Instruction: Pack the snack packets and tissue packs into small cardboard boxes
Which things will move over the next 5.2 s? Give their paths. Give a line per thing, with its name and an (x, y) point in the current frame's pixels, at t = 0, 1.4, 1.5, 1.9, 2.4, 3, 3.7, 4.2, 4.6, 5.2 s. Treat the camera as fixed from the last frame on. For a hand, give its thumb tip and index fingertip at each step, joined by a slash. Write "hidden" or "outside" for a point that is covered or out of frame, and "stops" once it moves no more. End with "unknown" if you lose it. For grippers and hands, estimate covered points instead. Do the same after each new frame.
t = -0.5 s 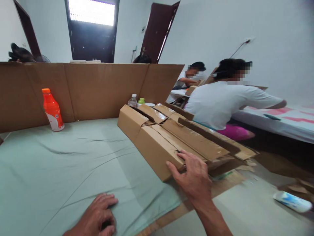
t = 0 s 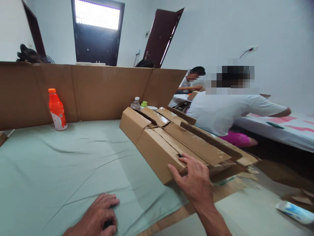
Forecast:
left hand: (111, 234)/(116, 232) (109, 235)/(116, 234) (109, 235)/(117, 235) (111, 235)/(117, 234) (107, 216)/(114, 199) (106, 211)/(112, 199) (108, 210)/(113, 201) (109, 213)/(113, 202) (107, 207)/(114, 203) (105, 212)/(113, 204)
right hand: (170, 164)/(176, 159) (170, 165)/(179, 162) (170, 165)/(179, 162) (171, 172)/(182, 158) (89, 184)/(87, 186) (89, 185)/(88, 189) (89, 190)/(86, 195) stops

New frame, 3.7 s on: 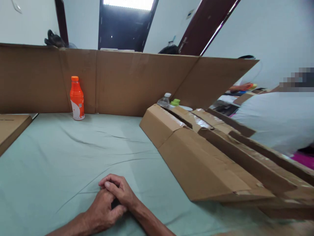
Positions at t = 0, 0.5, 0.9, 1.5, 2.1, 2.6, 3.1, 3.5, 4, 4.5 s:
left hand: (122, 208)/(127, 200) (123, 211)/(127, 201) (121, 205)/(128, 202) (118, 208)/(127, 203) (121, 213)/(128, 204) (119, 213)/(129, 206) (122, 213)/(130, 203) stops

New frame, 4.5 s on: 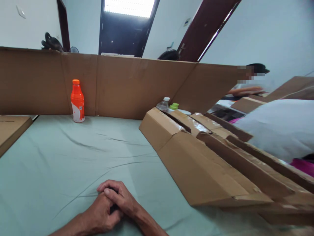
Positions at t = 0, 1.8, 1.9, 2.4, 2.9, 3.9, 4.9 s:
small cardboard box: (204, 170) (196, 172) (189, 174) (115, 185) (114, 193) (111, 187) (13, 109)
small cardboard box: (159, 128) (159, 128) (159, 128) (159, 128) (159, 128) hidden (150, 127)
bunch of red and white snack packets: hidden hidden hidden (108, 188) (105, 197) (132, 98) (85, 131)
left hand: (122, 215)/(130, 207) (122, 201)/(113, 211) (109, 186)/(108, 189) (75, 218)/(72, 156) (88, 227)/(77, 166) (79, 224)/(69, 165) unknown
right hand: (104, 191)/(98, 193) (193, 161)/(201, 164) (176, 167)/(179, 166) (128, 177)/(119, 179) (113, 196)/(109, 193) (130, 99)/(132, 100) (162, 132)/(162, 129)

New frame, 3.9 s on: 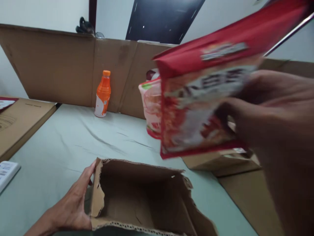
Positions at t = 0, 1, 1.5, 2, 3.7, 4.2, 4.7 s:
small cardboard box: (145, 200) (43, 93) stops
small cardboard box: hidden (192, 136) (195, 146) (155, 217) hidden hidden hidden
small cardboard box: (250, 200) (250, 200) (250, 200) (250, 200) (250, 200) outside outside
bunch of red and white snack packets: (206, 98) (106, 127) stops
right hand: (196, 99)/(197, 100) (206, 144)/(205, 139) (201, 144)/(200, 146) (202, 229)/(170, 216) (143, 149)/(139, 152) (269, 153)/(279, 157) (235, 191)/(231, 193)

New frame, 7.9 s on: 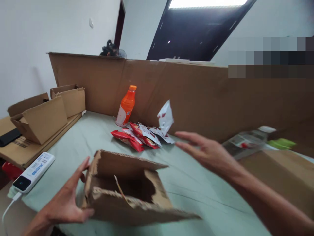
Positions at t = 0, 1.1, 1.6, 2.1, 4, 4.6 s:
small cardboard box: (125, 187) hidden (100, 161) hidden (86, 105) (86, 105)
small cardboard box: (280, 174) (280, 174) (280, 174) (280, 174) outside outside
orange-red and white snack packet: hidden (97, 189) (165, 117) (168, 133) stops
right hand: (173, 141)/(171, 136) (116, 190)/(113, 196) (178, 110)/(176, 118) (154, 164)/(152, 161) outside unknown

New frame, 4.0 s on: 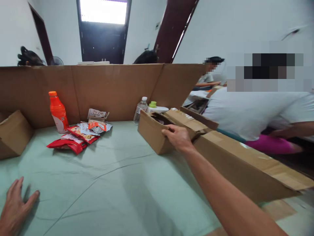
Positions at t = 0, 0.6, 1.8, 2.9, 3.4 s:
small cardboard box: (158, 132) outside (82, 228) outside hidden
bunch of red snack bag and pale packets: hidden outside (135, 121) (98, 136) (98, 136)
right hand: (158, 127)/(159, 130) outside (122, 136)/(125, 139) (124, 173)/(124, 174) (180, 166)/(177, 160)

